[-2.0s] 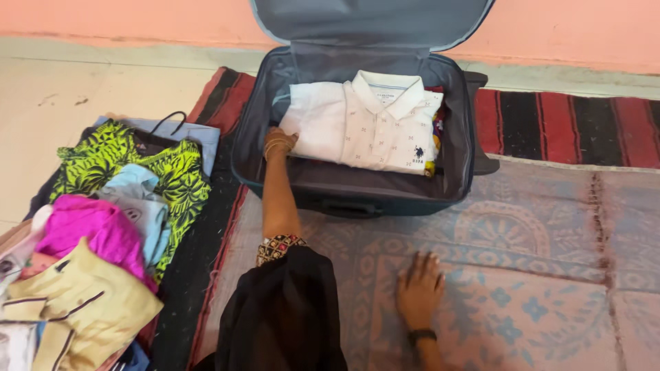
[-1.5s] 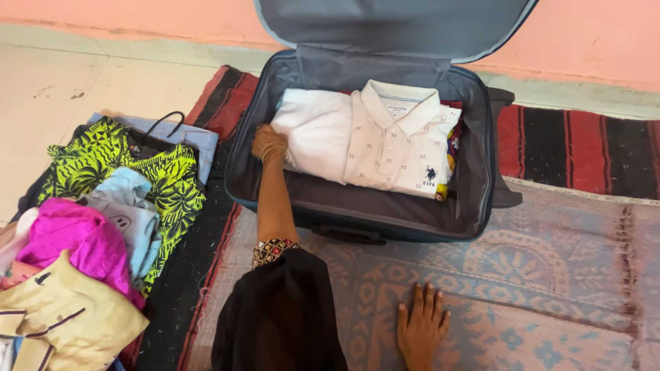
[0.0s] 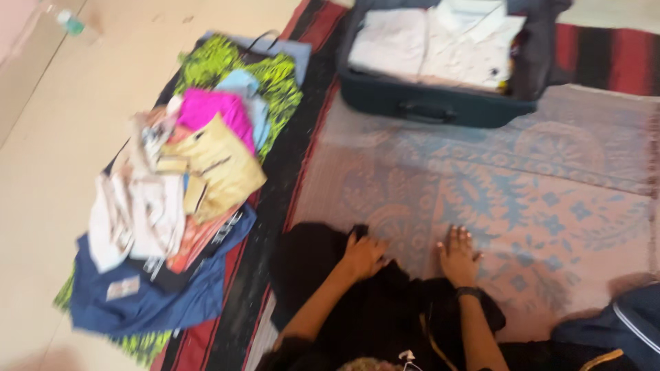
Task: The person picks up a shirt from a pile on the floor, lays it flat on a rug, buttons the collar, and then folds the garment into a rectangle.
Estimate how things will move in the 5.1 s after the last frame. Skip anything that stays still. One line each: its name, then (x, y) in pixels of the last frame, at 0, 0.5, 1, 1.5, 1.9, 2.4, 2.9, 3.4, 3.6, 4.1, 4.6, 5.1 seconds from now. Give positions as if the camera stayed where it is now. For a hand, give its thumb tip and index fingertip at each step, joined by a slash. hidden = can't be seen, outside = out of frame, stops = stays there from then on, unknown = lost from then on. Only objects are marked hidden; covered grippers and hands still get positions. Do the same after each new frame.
yellow polo shirt: (219, 170) (219, 170) (224, 166) (214, 174) (320, 154) (456, 173) (457, 206) (469, 275) (412, 284) (458, 194) (424, 217) (426, 217)
left hand: (385, 263)/(386, 241) (235, 195)/(217, 189) (209, 194)/(206, 199) (174, 176)/(176, 180) (301, 118)/(298, 110) (430, 91)/(431, 79) (428, 86)/(426, 60) (388, 169)/(425, 175) (367, 213)/(357, 211) (423, 145)/(433, 120) (372, 273)/(380, 257) (389, 240)/(390, 229)
right hand: (436, 241)/(454, 222) (443, 262)/(454, 246) (448, 263)/(460, 247) (467, 256)/(471, 253) (369, 241)/(390, 204) (552, 203)/(561, 171) outside (516, 362)/(504, 280) outside/(531, 350) (639, 190)/outside (422, 310)/(446, 286) (464, 275)/(462, 274)

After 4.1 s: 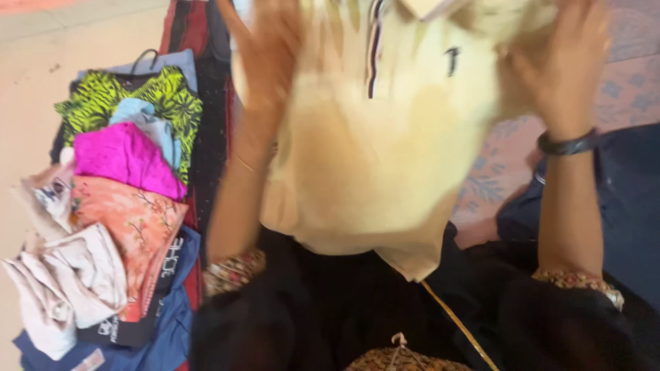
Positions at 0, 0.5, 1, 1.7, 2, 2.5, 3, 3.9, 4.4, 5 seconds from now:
yellow polo shirt: (371, 134) (367, 168) (367, 167) (390, 266) (371, 263) (375, 251) (392, 236) (399, 245) (407, 249) (400, 253)
left hand: (322, 99)/(320, 71) (342, 239)/(344, 221) (341, 202)/(338, 192) (351, 268)/(355, 261) (283, 269)/(276, 269) (324, 272)/(317, 243) (324, 232)/(326, 224) (376, 202)/(377, 199) (375, 218)/(371, 214) (376, 214)/(370, 214)
right hand: (516, 70)/(560, 18) (394, 252)/(407, 222) (420, 205)/(419, 205) (468, 274)/(453, 261) (379, 226)/(373, 203) (386, 185)/(379, 178) (383, 211)/(380, 203) (391, 219)/(396, 200) (454, 228)/(454, 222) (380, 212)/(380, 209)

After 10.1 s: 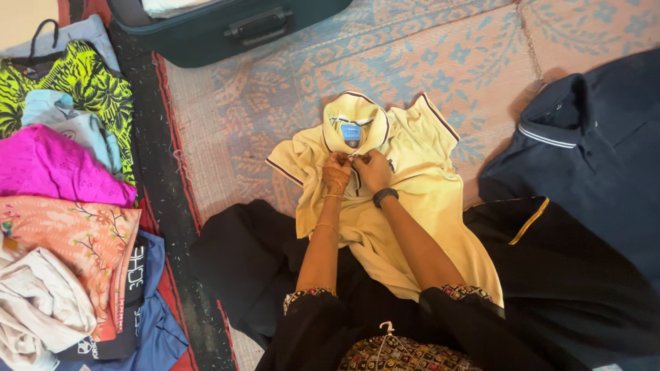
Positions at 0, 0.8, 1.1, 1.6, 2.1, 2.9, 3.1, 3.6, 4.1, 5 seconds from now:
yellow polo shirt: (379, 206) (379, 210) (380, 209) (379, 206) (387, 205) (381, 211) (382, 210) (378, 189) (381, 197) (285, 133)
left hand: (353, 156)/(347, 157) (351, 153)/(346, 153) (351, 154)/(347, 153) (348, 152)/(344, 151) (342, 147)/(341, 145) (334, 118)/(322, 105) (316, 129)/(303, 107) (319, 103)/(301, 79) (315, 148)/(305, 133) (217, 177)/(208, 182)
right hand: (353, 158)/(364, 162) (351, 158)/(360, 161) (354, 155)/(359, 156) (354, 169)/(350, 153) (376, 157)/(373, 143) (379, 123)/(389, 110) (395, 116)/(410, 95) (389, 95)/(398, 57) (426, 127)/(430, 111) (383, 169)/(381, 145)

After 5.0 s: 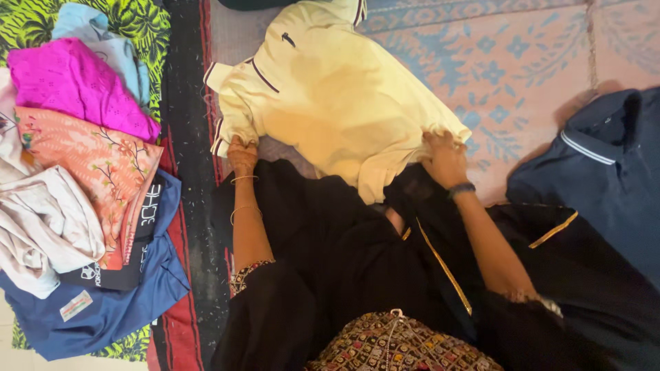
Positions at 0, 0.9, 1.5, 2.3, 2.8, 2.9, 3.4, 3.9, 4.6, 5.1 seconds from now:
yellow polo shirt: (338, 103) (344, 104) (342, 106) (352, 121) (398, 144) (400, 145) (388, 140) (374, 112) (378, 116) (385, 108)
left hand: (254, 138)/(244, 140) (251, 137)/(239, 133) (251, 143)/(224, 132) (234, 168)/(226, 158) (271, 96)/(272, 82) (282, 77)/(282, 60) (242, 70)/(233, 66) (310, 49)/(297, 36) (306, 140)/(287, 102) (286, 151)/(285, 144)
right hand: (423, 160)/(428, 135) (364, 264)/(360, 253) (413, 179)/(420, 166) (545, 143)/(547, 136) (524, 120)/(535, 102) (516, 102)/(529, 83) (516, 65)/(521, 55) (479, 34)/(492, 23) (450, 109)/(466, 78) (459, 162)/(480, 150)

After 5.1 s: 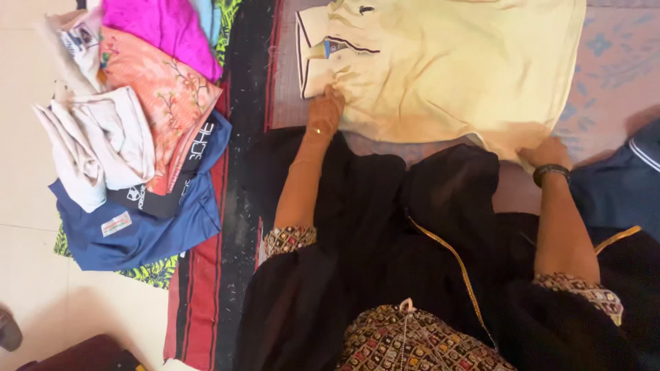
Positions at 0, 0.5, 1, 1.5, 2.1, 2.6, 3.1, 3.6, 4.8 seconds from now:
yellow polo shirt: (449, 70) (439, 88) (449, 101) (449, 107) (446, 113) (464, 101) (460, 108) (453, 106) (451, 111)
left hand: (335, 101)/(335, 95) (327, 106)/(318, 96) (309, 102)/(275, 96) (301, 102)/(284, 91) (353, 190)/(353, 163) (345, 160)/(346, 145) (368, 180)/(366, 163) (409, 154)/(410, 121) (369, 15)/outside
right hand: (514, 143)/(540, 134) (568, 151)/(567, 150) (450, 145)/(466, 115) (362, 178)/(366, 149) (559, 185)/(598, 183) (586, 187)/(591, 184) (578, 194)/(594, 191) (499, 144)/(528, 124) (553, 51)/(567, 28)

